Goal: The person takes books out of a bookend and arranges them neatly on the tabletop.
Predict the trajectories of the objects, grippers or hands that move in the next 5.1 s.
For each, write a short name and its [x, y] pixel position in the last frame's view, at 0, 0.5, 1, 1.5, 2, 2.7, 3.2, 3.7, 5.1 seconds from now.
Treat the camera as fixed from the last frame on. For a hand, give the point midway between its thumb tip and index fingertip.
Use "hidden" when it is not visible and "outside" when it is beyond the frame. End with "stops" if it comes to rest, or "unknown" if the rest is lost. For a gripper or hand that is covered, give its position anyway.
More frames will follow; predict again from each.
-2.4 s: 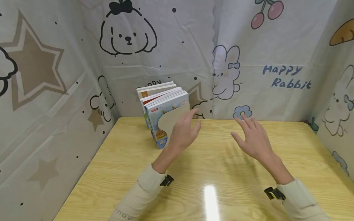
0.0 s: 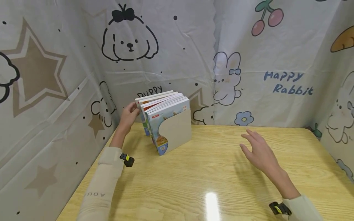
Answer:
green and blue fable book with tree cover: [153, 96] [152, 97] [147, 96] [139, 93] [128, 85] [139, 84] [177, 105] [201, 122] [216, 144]
left hand: [138, 105] [137, 102] [129, 93] [116, 85] [99, 79] [100, 72] [142, 88] [168, 101] [179, 112]
right hand: [236, 140] [237, 139] [237, 139] [239, 139] [239, 138] [237, 136] [230, 133] [225, 129] [230, 138]

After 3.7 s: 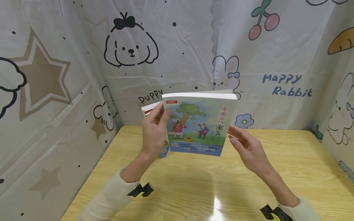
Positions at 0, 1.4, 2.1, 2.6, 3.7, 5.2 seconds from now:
green and blue fable book with tree cover: [198, 125] [215, 146] [228, 158] [230, 162] [232, 170] [233, 174]
cream book with children and house cover: [159, 102] [159, 102] [159, 102] [159, 102] [159, 102] [151, 109]
left hand: [167, 104] [178, 115] [145, 109] [136, 108] [143, 113] [140, 116]
right hand: [223, 131] [230, 140] [240, 149] [242, 154] [243, 161] [244, 169]

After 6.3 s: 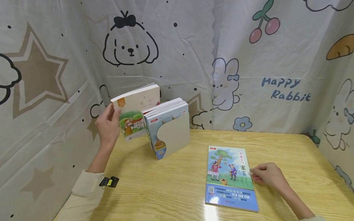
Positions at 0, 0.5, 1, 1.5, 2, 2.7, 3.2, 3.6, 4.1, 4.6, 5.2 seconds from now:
cream book with children and house cover: [137, 111] [126, 107] [113, 111] [125, 118] [121, 120] [140, 124] [173, 136] [188, 142] [196, 148] [211, 154] [224, 160]
left hand: [117, 106] [102, 99] [83, 94] [91, 96] [86, 99] [102, 102] [141, 111] [159, 117] [167, 118] [159, 114] [138, 110]
right hand: [245, 170] [244, 162] [245, 160] [238, 154] [231, 152] [220, 150] [210, 144] [205, 145] [212, 147] [225, 149] [238, 152]

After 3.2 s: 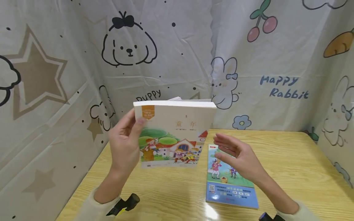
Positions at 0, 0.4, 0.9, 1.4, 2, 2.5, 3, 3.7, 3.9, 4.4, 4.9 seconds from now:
cream book with children and house cover: [173, 136] [189, 142] [196, 147] [211, 153] [225, 158] [231, 165] [236, 170] [231, 171] stops
left hand: [142, 112] [159, 117] [168, 118] [159, 114] [137, 111] [139, 113] [140, 115] [139, 115] [136, 114] [135, 115] [139, 117]
right hand: [210, 143] [205, 145] [212, 146] [225, 147] [238, 151] [243, 157] [245, 162] [240, 165] stops

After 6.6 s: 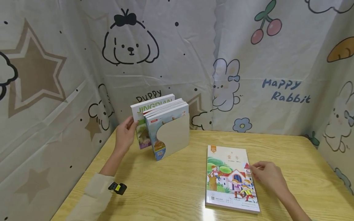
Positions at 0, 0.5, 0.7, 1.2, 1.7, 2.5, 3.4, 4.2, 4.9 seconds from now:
white and green JINGDIAN book: [149, 109] [144, 112] [139, 109] [119, 99] [108, 98] [165, 121] [199, 138] [220, 143] [232, 157]
left hand: [135, 117] [124, 112] [117, 109] [94, 99] [77, 97] [132, 110] [167, 122] [162, 123] [144, 116]
right hand: [244, 165] [245, 161] [246, 160] [245, 158] [244, 157] [228, 148] [216, 146] [237, 150] [245, 159]

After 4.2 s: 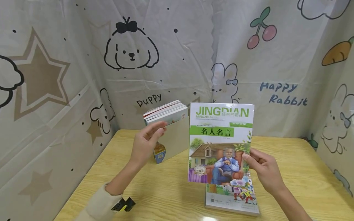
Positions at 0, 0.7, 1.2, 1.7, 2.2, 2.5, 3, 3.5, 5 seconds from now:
white and green JINGDIAN book: [219, 145] [230, 159] [236, 167] [234, 174] [233, 176] stops
orange picture-writing book: [161, 108] [161, 108] [161, 108] [161, 108] [161, 108] [161, 108] [161, 108] [161, 108] [146, 117]
left hand: [162, 126] [144, 119] [142, 117] [142, 118] [142, 119] [141, 118] [141, 119] [137, 118] [132, 122]
right hand: [236, 151] [244, 161] [248, 168] [246, 173] [243, 175] [242, 176] [244, 175] [243, 179] [254, 164]

